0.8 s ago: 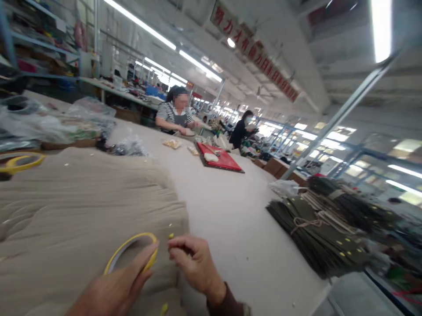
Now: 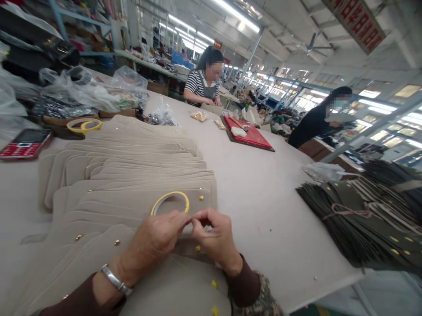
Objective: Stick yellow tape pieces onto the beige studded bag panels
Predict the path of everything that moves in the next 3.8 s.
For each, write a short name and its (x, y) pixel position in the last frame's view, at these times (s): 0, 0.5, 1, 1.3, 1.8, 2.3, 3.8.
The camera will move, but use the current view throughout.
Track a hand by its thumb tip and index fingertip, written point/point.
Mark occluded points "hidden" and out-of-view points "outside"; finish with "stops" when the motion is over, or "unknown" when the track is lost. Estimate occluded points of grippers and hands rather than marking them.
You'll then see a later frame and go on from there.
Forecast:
yellow tape roll: (170, 208) (170, 208) (172, 211) (172, 212) (172, 212) (172, 206) (167, 189)
left hand: (183, 223)/(185, 231) (184, 220)/(187, 222) (186, 223)/(188, 229) (185, 226)/(189, 231) (186, 226)/(189, 231) (183, 224)/(190, 226) (179, 201)/(182, 203)
right hand: (198, 219)/(194, 223) (201, 213)/(201, 217) (202, 223)/(199, 228) (202, 223)/(197, 226) (207, 222)/(206, 225) (203, 228)/(200, 234) (213, 197)/(210, 199)

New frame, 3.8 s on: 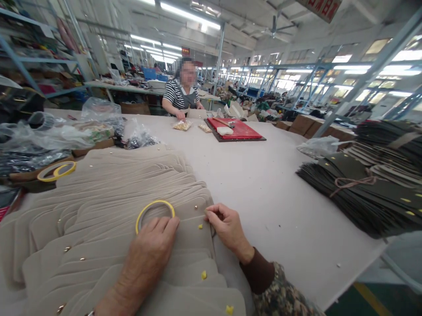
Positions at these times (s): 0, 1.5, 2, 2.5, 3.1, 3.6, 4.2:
yellow tape roll: (156, 219) (163, 229) (162, 230) (158, 232) (162, 231) (163, 225) (170, 226)
left hand: (171, 227)/(176, 229) (179, 237)/(182, 244) (179, 238)/(182, 245) (180, 244)/(182, 252) (179, 246)/(183, 224) (179, 244)/(184, 246) (181, 242)/(187, 243)
right hand: (208, 212)/(207, 214) (210, 225)/(212, 222) (205, 231)/(202, 233) (212, 240)/(203, 245) (190, 241)/(182, 238) (194, 238)/(187, 245) (202, 220)/(202, 222)

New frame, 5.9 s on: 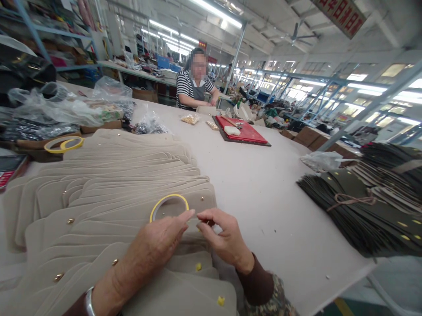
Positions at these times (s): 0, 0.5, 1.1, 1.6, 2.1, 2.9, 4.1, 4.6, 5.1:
yellow tape roll: (169, 212) (172, 212) (178, 224) (170, 217) (171, 217) (172, 218) (173, 215) (172, 213) (169, 214)
left hand: (184, 229)/(191, 216) (185, 233)/(189, 226) (187, 240)/(191, 245) (183, 228)/(185, 236) (183, 231)/(186, 238) (186, 234)/(186, 241) (185, 235)/(192, 232) (185, 232)/(190, 234) (178, 228)/(184, 233)
right hand: (201, 224)/(197, 220) (198, 227)/(191, 233) (202, 218)/(201, 220) (206, 212)/(207, 216) (207, 225)/(205, 230) (208, 225)/(205, 228) (200, 230)/(194, 236) (207, 212)/(207, 214) (204, 208)/(201, 212)

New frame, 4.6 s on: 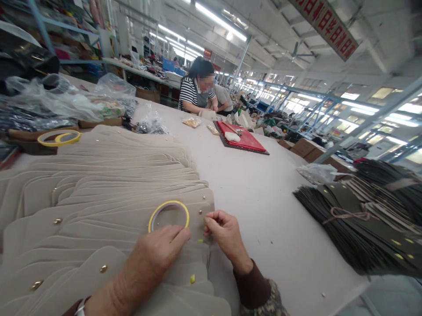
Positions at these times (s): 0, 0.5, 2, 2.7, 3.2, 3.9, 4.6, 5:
yellow tape roll: (169, 219) (164, 219) (170, 221) (176, 214) (171, 217) (170, 219) (170, 213) (170, 220)
left hand: (181, 240)/(186, 243) (173, 236)/(178, 241) (183, 238)/(190, 217) (192, 232)/(191, 237) (181, 234)/(183, 240) (184, 236)/(184, 243) (182, 234)/(187, 234) (186, 235)/(192, 216)
right hand: (205, 220)/(205, 221) (202, 215)/(198, 219) (193, 234)/(184, 234) (210, 220)/(209, 223) (209, 224)/(208, 227) (210, 224)/(207, 228) (208, 221)/(207, 230) (194, 231)/(187, 230)

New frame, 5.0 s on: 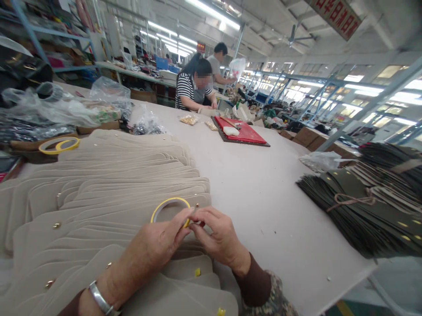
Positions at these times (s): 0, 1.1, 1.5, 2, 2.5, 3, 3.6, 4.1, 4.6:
yellow tape roll: (171, 215) (166, 215) (164, 217) (161, 214) (157, 210) (165, 216) (163, 209) (156, 210) (149, 194)
left hand: (187, 229)/(192, 210) (176, 229)/(180, 233) (176, 228)/(180, 233) unknown
right hand: (195, 225)/(188, 224) (198, 205)/(195, 207) (201, 209)/(198, 211) (200, 209)/(195, 208) (208, 216)/(205, 212) (208, 215)/(206, 216) (212, 216)/(209, 212) (196, 217)/(202, 205) (189, 198)/(196, 188)

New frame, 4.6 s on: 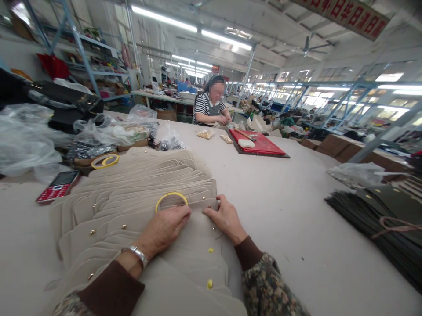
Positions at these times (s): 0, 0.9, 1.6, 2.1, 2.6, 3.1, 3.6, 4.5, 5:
yellow tape roll: (171, 206) (194, 216) (190, 217) (184, 226) (187, 234) (187, 232) (187, 229) (187, 224) (186, 223)
left hand: (188, 217)/(189, 222) (207, 230)/(212, 217) (205, 233)/(207, 240) (198, 241)/(200, 248) (202, 252)/(199, 262) (202, 250)/(200, 259) unknown
right hand: (206, 212)/(213, 201) (217, 229)/(211, 225) (216, 225)/(214, 229) (218, 231)/(220, 233) (220, 239)/(221, 241) (220, 241)/(220, 233) (216, 245)/(212, 245) (210, 236)/(205, 230) (211, 236)/(206, 240)

